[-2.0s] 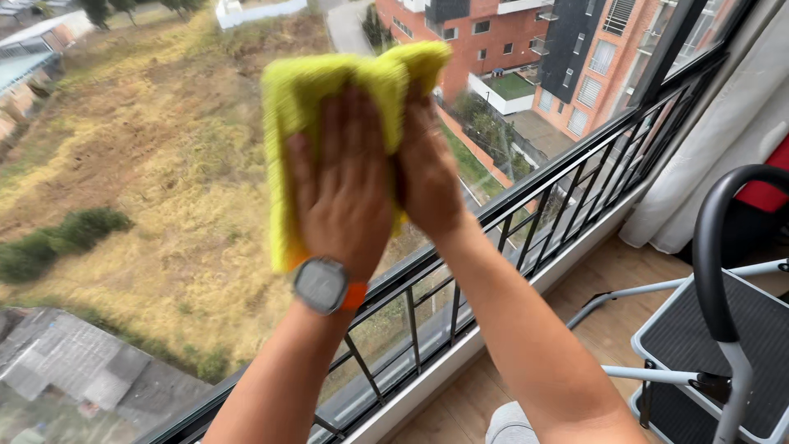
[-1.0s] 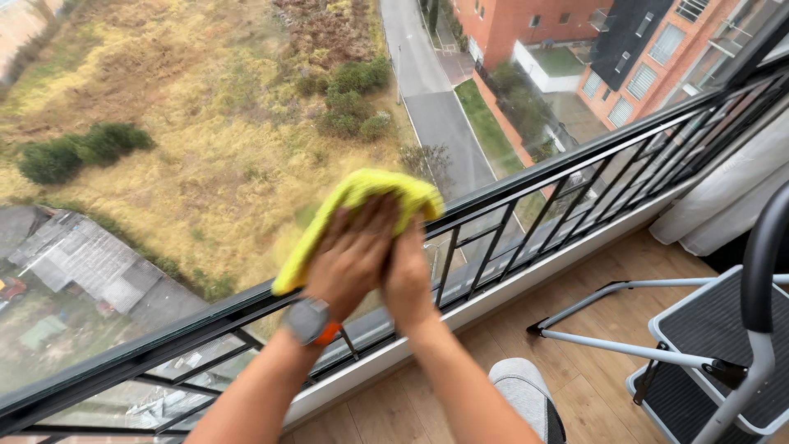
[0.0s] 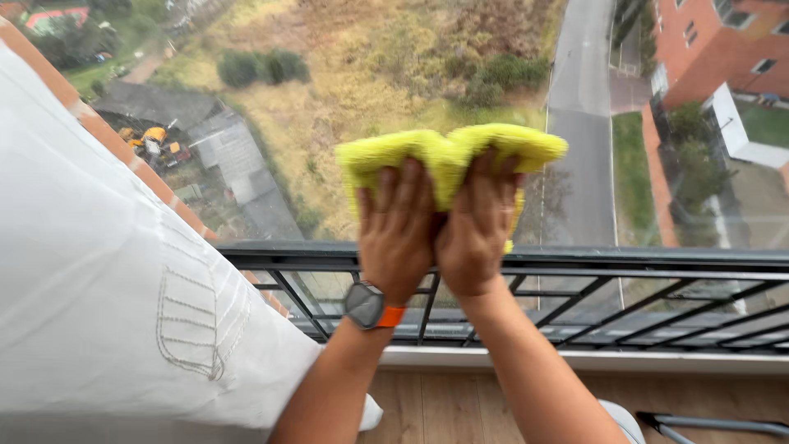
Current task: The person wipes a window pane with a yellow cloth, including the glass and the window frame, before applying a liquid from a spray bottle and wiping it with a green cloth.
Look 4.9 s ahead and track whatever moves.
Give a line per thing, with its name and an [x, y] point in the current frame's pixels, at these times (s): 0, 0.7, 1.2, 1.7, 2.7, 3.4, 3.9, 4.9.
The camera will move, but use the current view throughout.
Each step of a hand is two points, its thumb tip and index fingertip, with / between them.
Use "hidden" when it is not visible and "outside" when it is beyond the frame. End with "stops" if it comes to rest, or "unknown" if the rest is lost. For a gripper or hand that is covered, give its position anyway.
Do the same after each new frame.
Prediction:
yellow microfiber cloth: [444, 166] [395, 272] [546, 373] [703, 293] [661, 334] [650, 298] [653, 297] [574, 328]
left hand: [423, 211]/[431, 174] [372, 298]/[374, 274] [538, 382]/[542, 351] [603, 340]/[610, 325] [622, 313]/[621, 290] [649, 282]/[639, 274] [643, 281]/[633, 280] [640, 282]/[632, 279]
right hand: [448, 205]/[454, 169] [419, 295]/[401, 271] [531, 383]/[559, 348] [705, 294]/[740, 285] [665, 336]/[680, 311] [644, 305]/[676, 292] [642, 306]/[654, 293] [567, 336]/[582, 326]

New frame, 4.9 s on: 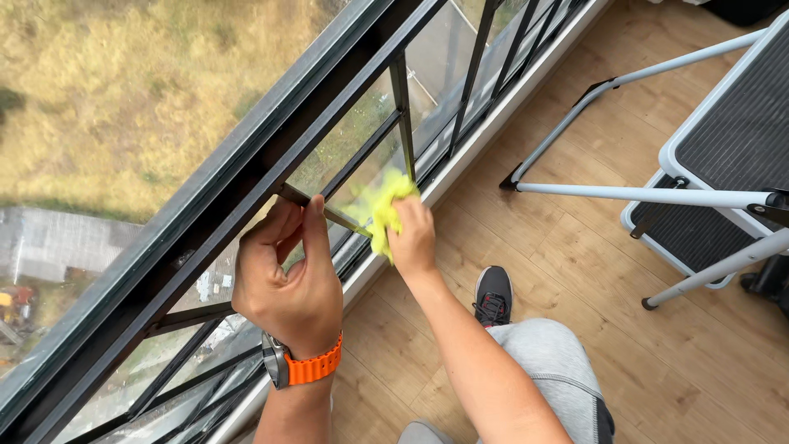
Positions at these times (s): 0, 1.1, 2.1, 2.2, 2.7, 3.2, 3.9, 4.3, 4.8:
yellow microfiber cloth: [387, 212] [282, 268] [326, 272] [323, 272] [357, 266] [352, 254] [327, 319] [171, 377] [202, 340]
left hand: [311, 201]/[295, 215] [223, 378]/[202, 383] [229, 378]/[194, 344] [225, 375]/[193, 343] [219, 378]/[199, 340] [220, 372]/[202, 331] [225, 428]/[222, 407] [237, 381]/[195, 368] [223, 353]/[215, 353]
right hand: [389, 224]/[389, 206] [291, 286]/[283, 270] [335, 267]/[339, 237] [334, 263]/[332, 232] [362, 267]/[375, 251] [354, 259]/[358, 244] [335, 336]/[345, 318] [173, 412]/[150, 394] [230, 357]/[189, 344]

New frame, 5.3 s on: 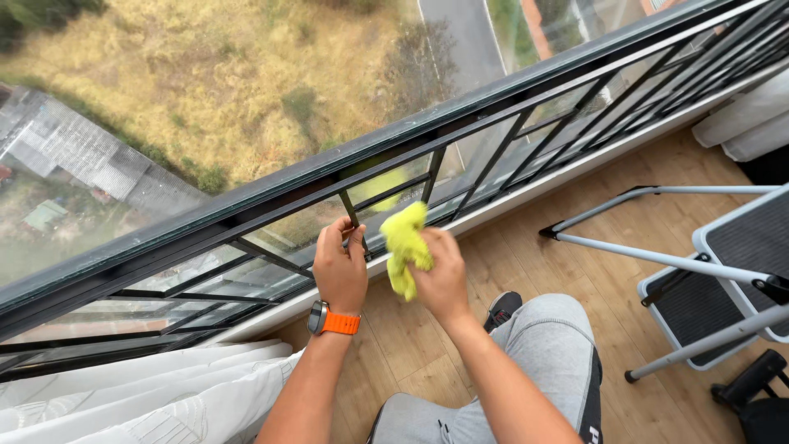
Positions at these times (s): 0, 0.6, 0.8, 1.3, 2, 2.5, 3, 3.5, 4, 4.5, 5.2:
yellow microfiber cloth: [406, 247] [401, 207] [386, 213] [395, 228] [393, 261] [324, 244] [323, 237] [330, 244] [381, 283] [345, 259] [349, 257]
left hand: [357, 227]/[354, 224] [358, 226]/[352, 225] [355, 226]/[353, 222] [360, 227]/[354, 224] [321, 276]/[317, 271] [294, 261]/[295, 249] [292, 262]/[297, 252] [291, 265]/[295, 254] [340, 302]/[325, 280] [361, 261]/[342, 257] [361, 260]/[362, 251]
right hand: [409, 254]/[411, 238] [398, 220]/[404, 195] [375, 231]/[375, 217] [390, 237]/[398, 226] [390, 267]/[399, 247] [315, 262]/[312, 248] [317, 253]/[307, 243] [329, 255]/[331, 236] [380, 282]/[370, 262] [378, 233]/[374, 218] [367, 231]/[365, 224]

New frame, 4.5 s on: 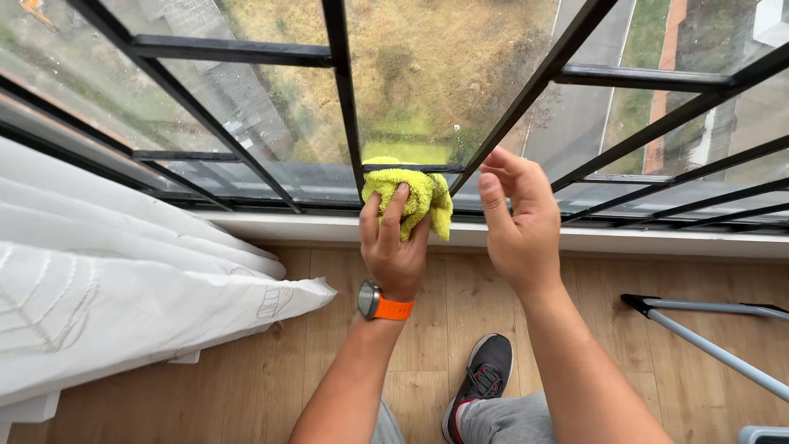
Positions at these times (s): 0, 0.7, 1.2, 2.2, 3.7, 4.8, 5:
yellow microfiber cloth: [407, 197] [405, 202] [254, 108] [330, 190] [206, 189] [202, 173] [247, 251]
left hand: [423, 212]/[406, 192] [415, 215]/[426, 202] [295, 143]/[290, 124] [350, 214]/[346, 193] [235, 202]/[184, 163] [238, 208]/[214, 177] [253, 251]/[230, 235]
right hand: [484, 178]/[488, 155] [471, 166]/[471, 156] [472, 165]/[473, 170] [479, 156]/[475, 164] [479, 171]/[476, 175] [480, 179]/[472, 184] [479, 178]/[471, 181]

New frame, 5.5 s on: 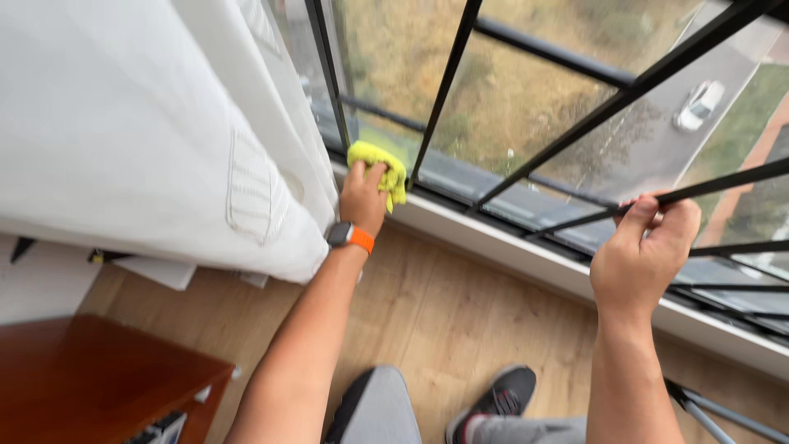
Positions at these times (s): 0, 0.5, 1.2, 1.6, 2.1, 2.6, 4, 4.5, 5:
yellow microfiber cloth: [380, 170] [384, 165] [490, 144] [573, 43] [612, 131] [543, 181] [574, 207] outside outside
left hand: [377, 193]/[386, 169] [385, 191]/[394, 167] [499, 171]/[511, 140] [601, 98]/[644, 64] [614, 181]/[643, 168] [538, 226]/[563, 191] [542, 226]/[545, 200] unknown
right hand: [643, 202]/[632, 206] [642, 198]/[628, 201] [640, 200]/[628, 202] [650, 198]/[636, 198] [644, 201]/[634, 201] [646, 206]/[636, 202] [636, 234]/[629, 211] unknown

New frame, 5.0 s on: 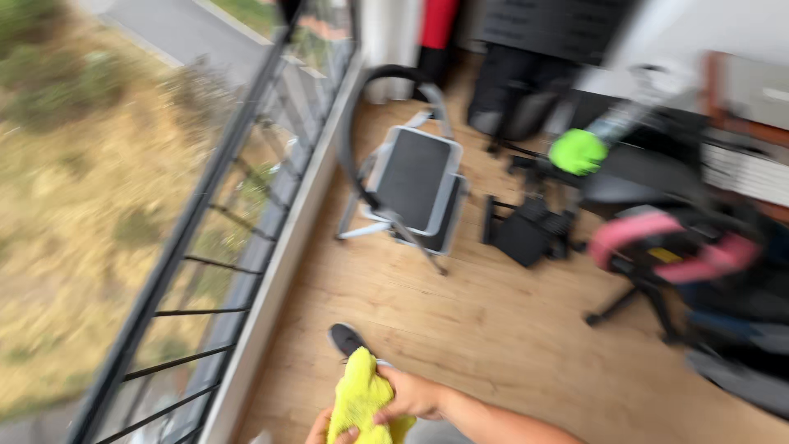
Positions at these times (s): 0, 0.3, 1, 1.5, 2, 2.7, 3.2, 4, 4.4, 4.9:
yellow microfiber cloth: [365, 402] [443, 420] [667, 274] [699, 205] [682, 222] [673, 227] [678, 220] [687, 207] stops
gray and black step ladder: [404, 183] [404, 183] [404, 183] [404, 183] [404, 183] [404, 183] [404, 183] [404, 185] [398, 165] [398, 165]
left hand: [357, 422]/[350, 397] outside/[407, 402] [697, 261]/[658, 239] [775, 198]/[710, 180] [702, 195]/[686, 194] [537, 233]/[532, 230] [398, 219]/[390, 220] [348, 154]/[344, 166] [342, 121]/[333, 136] [342, 127]/[338, 140]
right hand: [374, 413]/[360, 373] [473, 440]/[470, 389] [710, 270]/[684, 245] [756, 208]/[740, 167] [773, 212]/[750, 207] [721, 216]/[711, 205] [588, 175]/[576, 172] [497, 187]/[491, 192] [542, 204]/[534, 205] [583, 172]/[574, 175]

